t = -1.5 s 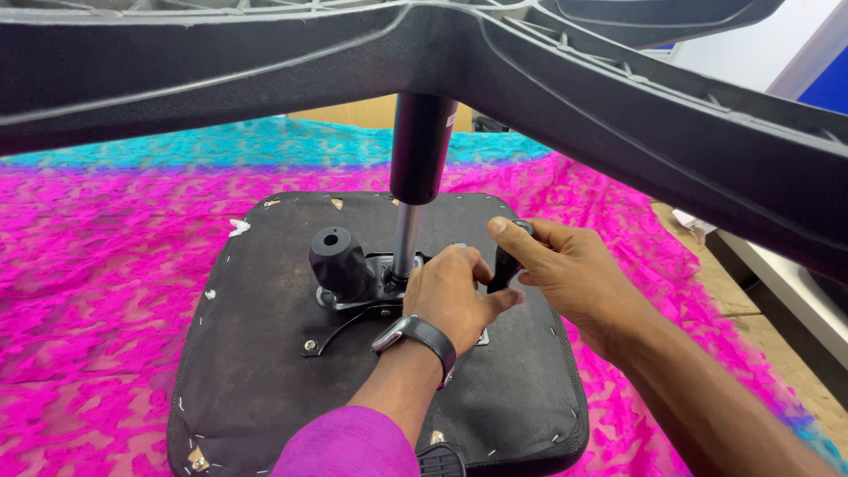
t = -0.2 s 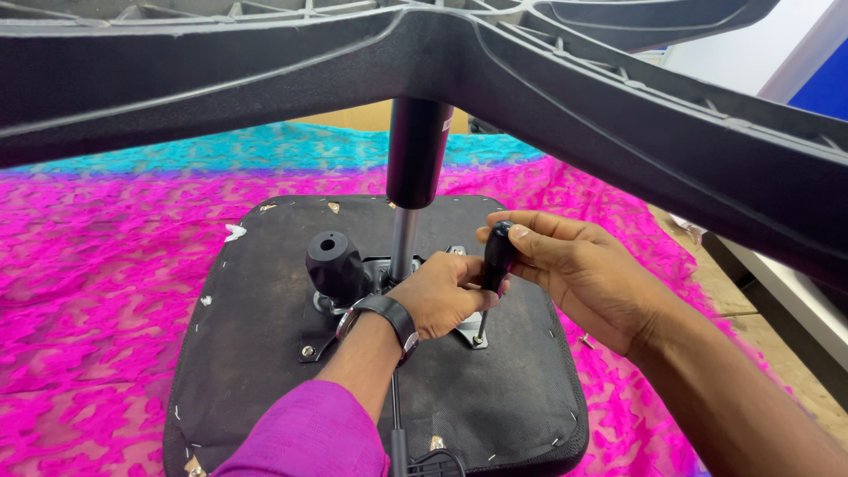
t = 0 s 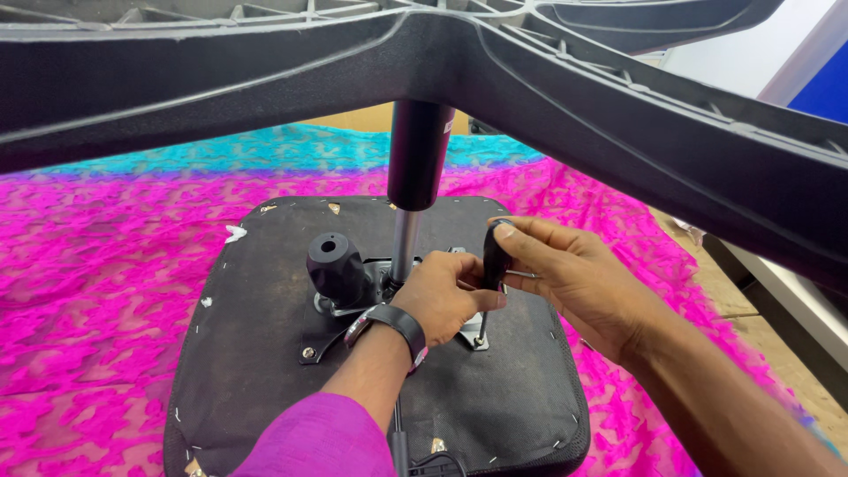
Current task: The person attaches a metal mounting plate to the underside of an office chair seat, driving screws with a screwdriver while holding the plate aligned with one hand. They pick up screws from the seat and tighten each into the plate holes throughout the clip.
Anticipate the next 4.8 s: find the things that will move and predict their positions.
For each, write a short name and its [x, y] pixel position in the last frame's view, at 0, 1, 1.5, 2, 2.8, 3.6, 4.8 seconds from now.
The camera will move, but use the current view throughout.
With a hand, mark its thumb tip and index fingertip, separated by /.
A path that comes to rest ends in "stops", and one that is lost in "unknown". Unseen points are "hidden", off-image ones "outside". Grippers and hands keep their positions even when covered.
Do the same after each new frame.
left hand: [501, 301]/[493, 287] [507, 303]/[492, 290] [505, 296]/[501, 284] [514, 298]/[491, 289] [496, 305]/[489, 295] [495, 302]/[498, 301] [503, 282]/[508, 287]
right hand: [510, 230]/[485, 232] [504, 231]/[486, 236] [495, 253]/[475, 225] [490, 241]/[489, 227] [509, 245]/[481, 233] [507, 233]/[477, 228] [534, 223]/[504, 212]

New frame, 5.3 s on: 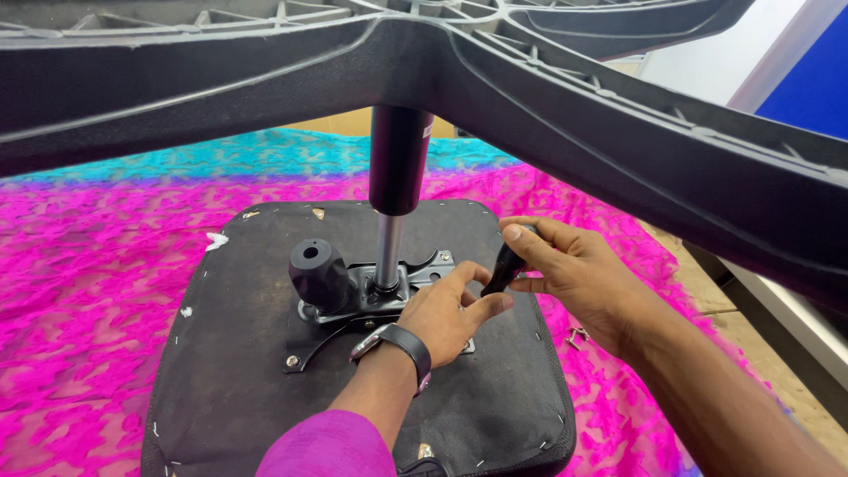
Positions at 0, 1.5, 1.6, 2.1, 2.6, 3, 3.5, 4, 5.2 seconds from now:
black-handled screwdriver: [501, 278] [467, 277] [470, 283] [480, 282] [483, 270] [484, 275] [486, 268] [484, 277] [484, 283]
left hand: [511, 303]/[489, 286] [487, 302]/[461, 289] [497, 311]/[458, 298] [490, 309]/[486, 294] [489, 296]/[484, 281] [490, 301]/[484, 285] [491, 294]/[485, 273] [491, 302]/[482, 283] [497, 307]/[472, 291]
right hand: [513, 227]/[493, 233] [480, 243]/[458, 251] [460, 239]/[458, 272] [494, 224]/[471, 260] [479, 240]/[482, 237] [481, 243]/[483, 238] [485, 233]/[487, 241] [480, 243]/[483, 247] [481, 236]/[478, 273]

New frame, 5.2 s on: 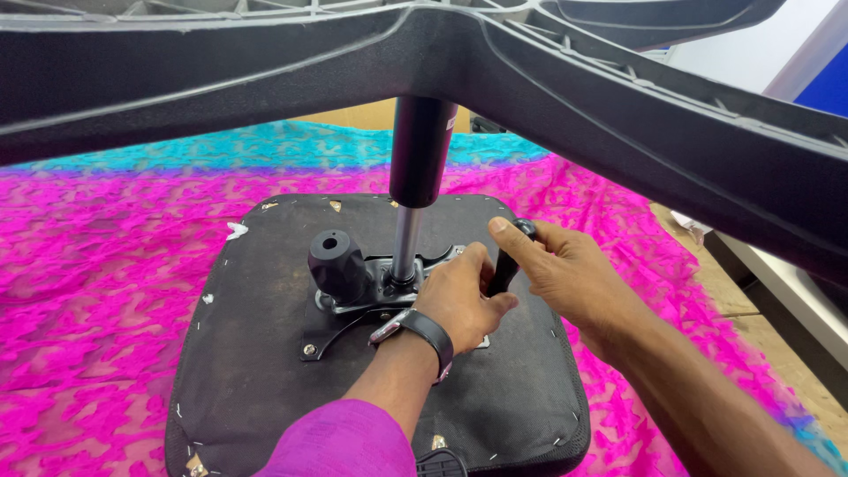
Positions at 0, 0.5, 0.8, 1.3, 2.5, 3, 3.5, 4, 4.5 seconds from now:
left hand: [514, 301]/[489, 284] [502, 301]/[510, 282] [506, 295]/[493, 280] [513, 300]/[482, 287] [498, 299]/[500, 280] [516, 304]/[476, 290] [519, 296]/[511, 282] [517, 295]/[514, 279] [517, 297]/[519, 275]
right hand: [500, 228]/[496, 265] [511, 243]/[493, 225] [510, 233]/[489, 236] [491, 230]/[488, 242] [508, 236]/[477, 227] [484, 230]/[478, 265] [489, 223]/[500, 253] [491, 224]/[500, 260] [497, 228]/[501, 260]

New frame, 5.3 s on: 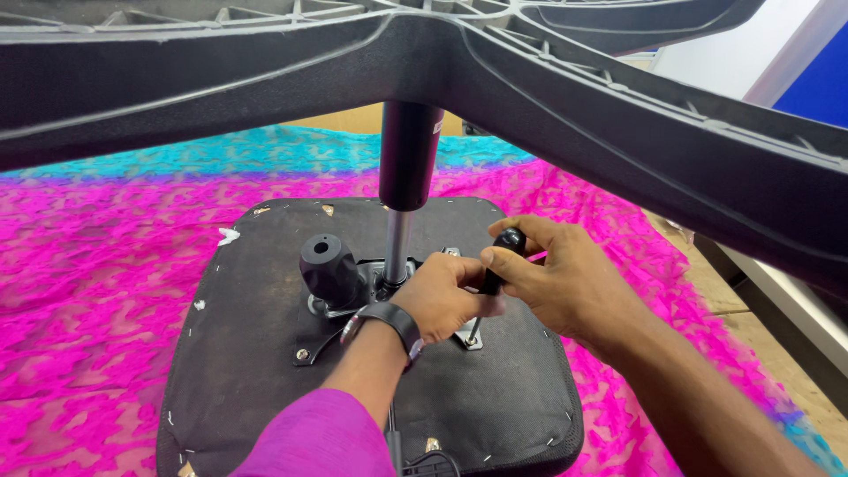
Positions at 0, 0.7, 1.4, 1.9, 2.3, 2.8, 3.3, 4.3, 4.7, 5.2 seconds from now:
black-handled screwdriver: [492, 281] [494, 280] [496, 279] [507, 279] [499, 285] [507, 285] [498, 289] [514, 292] [480, 282] [489, 280]
left hand: [508, 306]/[510, 296] [511, 304]/[484, 290] [504, 301]/[499, 290] [517, 304]/[500, 286] [493, 308]/[505, 285] [518, 311]/[491, 295] [504, 309]/[517, 287] [527, 310]/[494, 292] [490, 305]/[497, 302] [511, 303]/[476, 293]
right hand: [487, 252]/[498, 241] [482, 230]/[503, 273] [514, 255]/[494, 242] [500, 242]/[537, 263] [509, 274]/[497, 230] [492, 237]/[525, 276] [490, 262]/[506, 245] [515, 235]/[539, 232] [489, 257]/[486, 227] [473, 234]/[480, 231]

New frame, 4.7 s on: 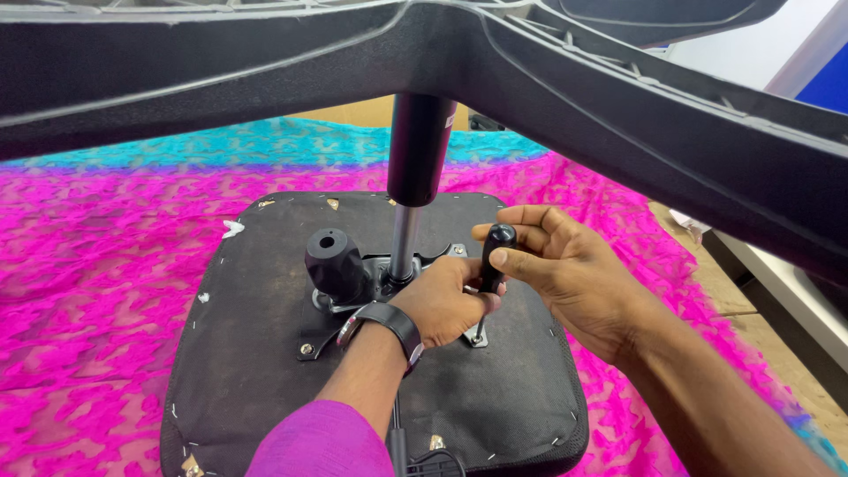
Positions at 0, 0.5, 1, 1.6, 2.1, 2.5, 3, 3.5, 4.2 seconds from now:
black-handled screwdriver: [489, 278] [498, 277] [493, 273] [501, 278] [505, 278] [504, 264] [504, 270] [507, 272] [498, 276]
left hand: [498, 302]/[505, 299] [520, 301]/[485, 289] [502, 292]/[504, 283] [518, 300]/[482, 282] [506, 304]/[512, 279] [504, 289]/[512, 267] [504, 291]/[512, 272] [505, 294]/[506, 270] [509, 303]/[511, 291]
right hand: [499, 254]/[496, 224] [484, 230]/[490, 227] [507, 239]/[493, 220] [490, 226]/[478, 242] [510, 225]/[505, 234] [513, 211]/[509, 222] [514, 216]/[510, 226] [503, 223]/[506, 239] [509, 253]/[488, 215]

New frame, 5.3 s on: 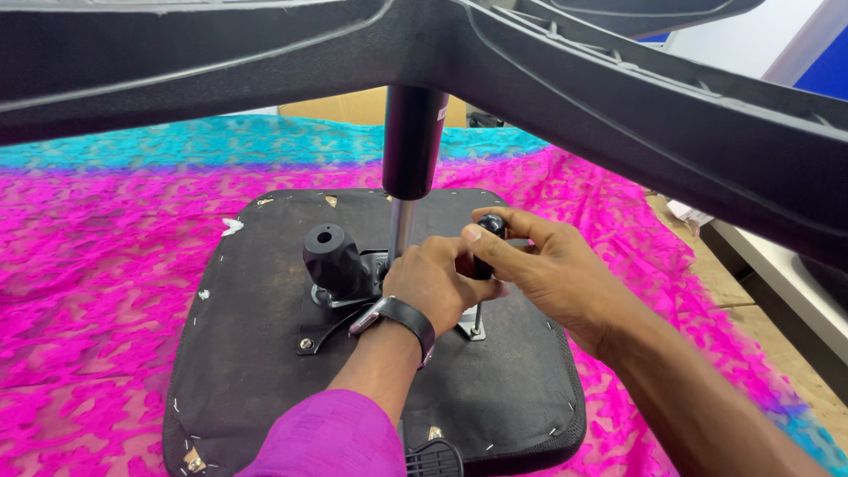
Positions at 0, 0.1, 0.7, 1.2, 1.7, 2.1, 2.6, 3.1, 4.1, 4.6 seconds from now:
left hand: [507, 291]/[479, 272] [502, 290]/[474, 275] [491, 298]/[495, 284] [510, 303]/[492, 265] [499, 295]/[479, 281] [510, 292]/[496, 270] [510, 286]/[502, 264] [510, 285]/[504, 264] [508, 298]/[521, 275] [505, 295]/[496, 283]
right hand: [478, 237]/[463, 238] [466, 231]/[454, 239] [496, 216]/[470, 218] [491, 222]/[488, 228] [481, 226]/[492, 224] [487, 235]/[487, 227] [494, 228]/[495, 228] [498, 231]/[498, 227] [495, 248]/[499, 229] [473, 224]/[475, 242]

